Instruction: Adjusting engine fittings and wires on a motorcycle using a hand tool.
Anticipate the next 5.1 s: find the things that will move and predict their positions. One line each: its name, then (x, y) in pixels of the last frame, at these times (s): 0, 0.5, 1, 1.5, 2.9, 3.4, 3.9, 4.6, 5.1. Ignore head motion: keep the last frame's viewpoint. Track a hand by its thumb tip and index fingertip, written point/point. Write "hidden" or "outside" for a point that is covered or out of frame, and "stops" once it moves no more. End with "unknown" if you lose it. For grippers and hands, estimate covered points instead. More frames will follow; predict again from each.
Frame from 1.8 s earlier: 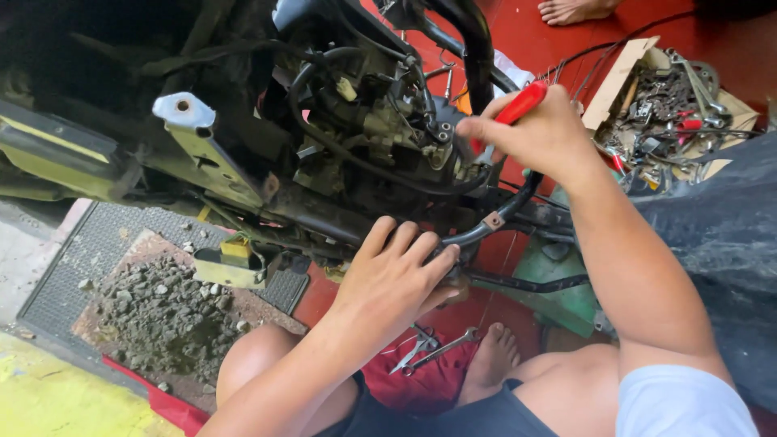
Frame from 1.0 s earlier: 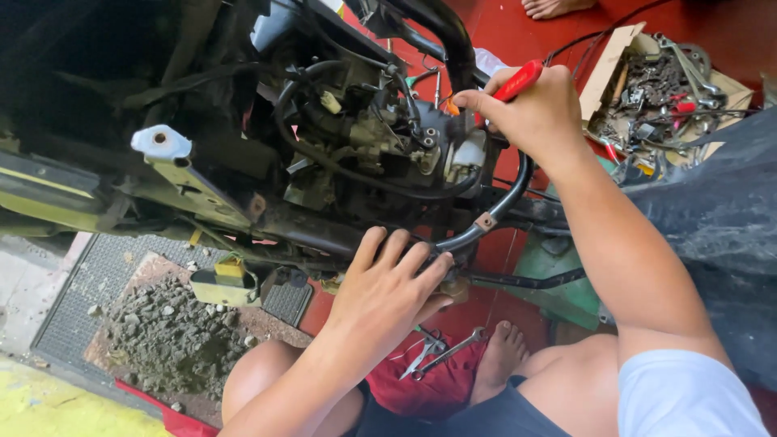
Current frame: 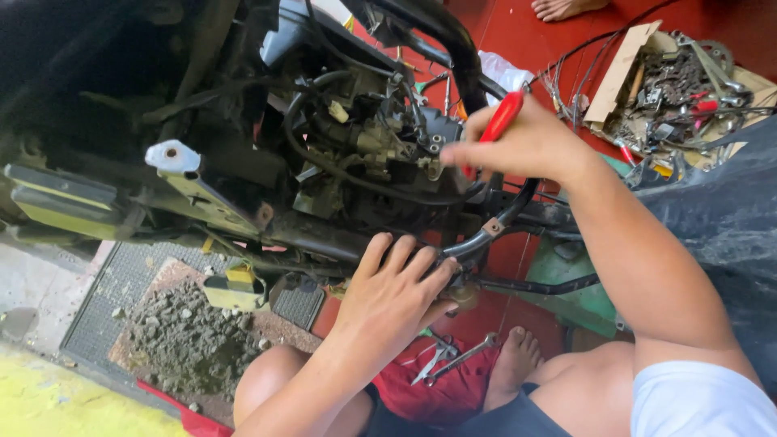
red-handled paintbrush: (492, 135) (496, 139) (504, 113) (500, 122) (497, 126) (486, 136) (501, 117) (499, 117) (484, 152)
right hand: (451, 147)/(476, 158) (459, 157)/(475, 165) (468, 127)/(486, 133) (467, 130)/(477, 137) (467, 132)/(478, 140) (456, 146)/(466, 156) (472, 132)/(479, 133) (469, 131)/(475, 135) (456, 165)/(469, 171)

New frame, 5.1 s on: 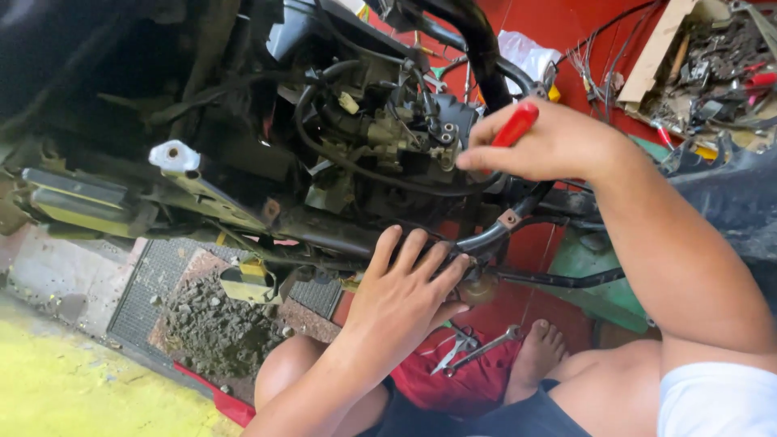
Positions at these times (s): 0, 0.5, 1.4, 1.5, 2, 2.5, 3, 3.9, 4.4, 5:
red-handled paintbrush: (501, 141) (518, 115) (497, 127) (507, 129) (497, 146) (497, 129) (505, 146) (512, 119) (504, 112) (506, 131)
right hand: (471, 155)/(486, 162) (491, 117)/(513, 128) (458, 151)/(495, 158) (469, 154)/(491, 153) (471, 164)/(492, 161) (465, 155)/(488, 158) (482, 147)/(505, 142) (483, 145)/(484, 135) (480, 131)/(480, 124) (483, 147)/(482, 135)

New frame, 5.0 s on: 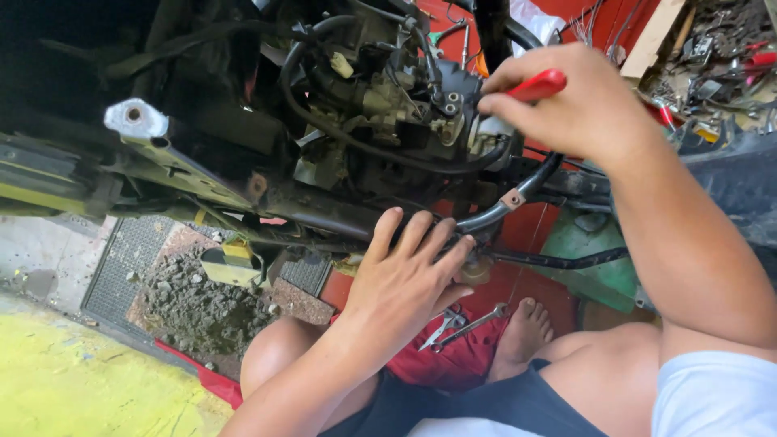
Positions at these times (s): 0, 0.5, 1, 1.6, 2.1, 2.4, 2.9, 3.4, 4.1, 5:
red-handled paintbrush: (517, 95) (486, 190) (474, 178) (474, 195) (473, 148) (468, 185) (550, 124) (540, 48) (514, 96) (519, 78)
left hand: (461, 290)/(464, 234) (470, 344)/(479, 284) (456, 339)/(468, 280) (464, 329)/(475, 286) (435, 244)/(427, 192) (444, 242)/(425, 208) (441, 257)/(432, 203) (443, 243)/(432, 196) (441, 252)/(431, 203) (443, 266)/(436, 209)
right hand: (490, 113)/(489, 99) (472, 196)/(459, 188) (445, 183)/(426, 155) (479, 189)/(451, 187) (471, 183)/(472, 168) (473, 199)/(451, 183) (543, 148)/(499, 140) (528, 81)/(520, 64) (506, 125)/(500, 119) (513, 103)/(505, 92)

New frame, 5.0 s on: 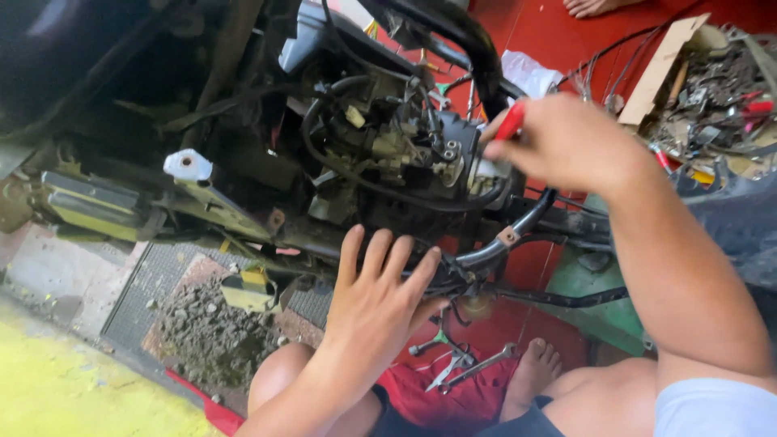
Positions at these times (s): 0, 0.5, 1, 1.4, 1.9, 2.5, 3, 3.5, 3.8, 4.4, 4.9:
red-handled paintbrush: (503, 131) (485, 113) (490, 128) (503, 115) (499, 132) (507, 139) (488, 151) (510, 232) (543, 286) (513, 350) (480, 351)
left hand: (440, 296)/(432, 244) (440, 292)/(432, 242) (441, 300)/(432, 250) (441, 298)/(432, 248) (440, 300)/(432, 248) (444, 299)/(437, 252) (451, 308)/(447, 259) (419, 402)/(408, 358) (394, 407)/(395, 353) (404, 417)/(402, 359) (404, 420)/(400, 357)
right hand: (499, 152)/(493, 143) (479, 135)/(483, 130) (492, 145)/(478, 138) (498, 125)/(484, 122) (500, 139)/(486, 138) (511, 165)/(490, 160) (495, 179)/(514, 175) (513, 242)/(505, 229) (519, 288)/(515, 273) (483, 338)/(471, 340) (480, 361)/(456, 346)

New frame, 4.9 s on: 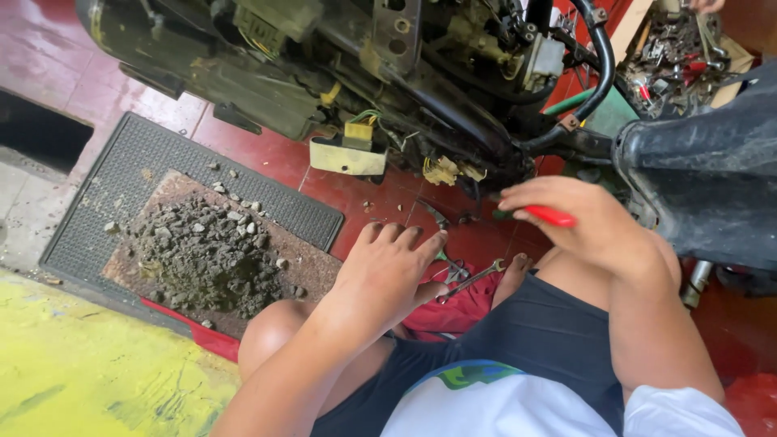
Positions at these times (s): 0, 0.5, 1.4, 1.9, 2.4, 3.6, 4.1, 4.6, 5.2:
red-handled paintbrush: (532, 210) (501, 223) (421, 231) (429, 240) (464, 241) (519, 170) (540, 178) (550, 199) (624, 147)
left hand: (440, 290)/(439, 229) (444, 277)/(434, 225) (375, 214)/(361, 201) (381, 216)/(372, 199) (384, 219)/(375, 195) (407, 234)/(397, 193) (412, 236)/(402, 194) (412, 246)/(406, 200) (414, 252)/(409, 202)
right hand: (527, 223)/(509, 207) (498, 208)/(481, 201) (419, 219)/(402, 210) (401, 217)/(399, 214) (432, 222)/(412, 228) (488, 152)/(473, 131) (513, 167)/(503, 148) (521, 190)/(509, 169) (598, 144)/(598, 122)

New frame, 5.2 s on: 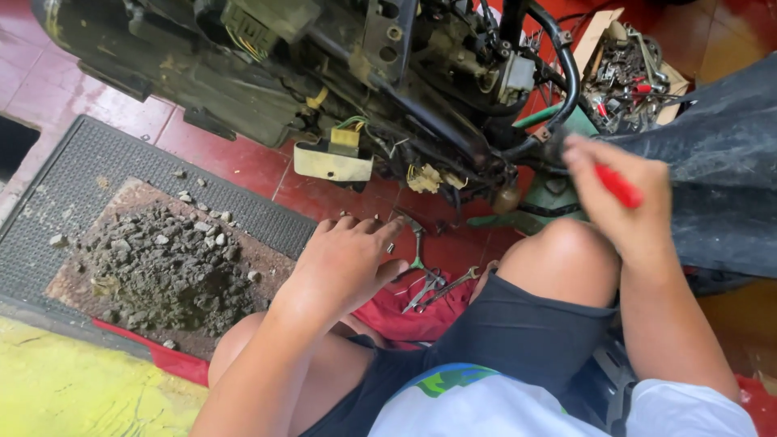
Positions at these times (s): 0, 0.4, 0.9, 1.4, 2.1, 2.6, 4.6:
red-handled paintbrush: (595, 170) (600, 175) (540, 205) (558, 210) (610, 180) (599, 147) outside
left hand: (400, 267)/(396, 218) (398, 271)/(395, 220) (397, 268)/(398, 219) (400, 270)/(401, 219) (397, 266)/(398, 221) (466, 256)/(469, 227) (374, 343)/(357, 309)
right hand: (571, 166)/(571, 147) (573, 171)/(574, 149) (530, 202)/(526, 181) (534, 209)/(529, 190) (583, 174)/(581, 164) (574, 164)/(565, 145) outside

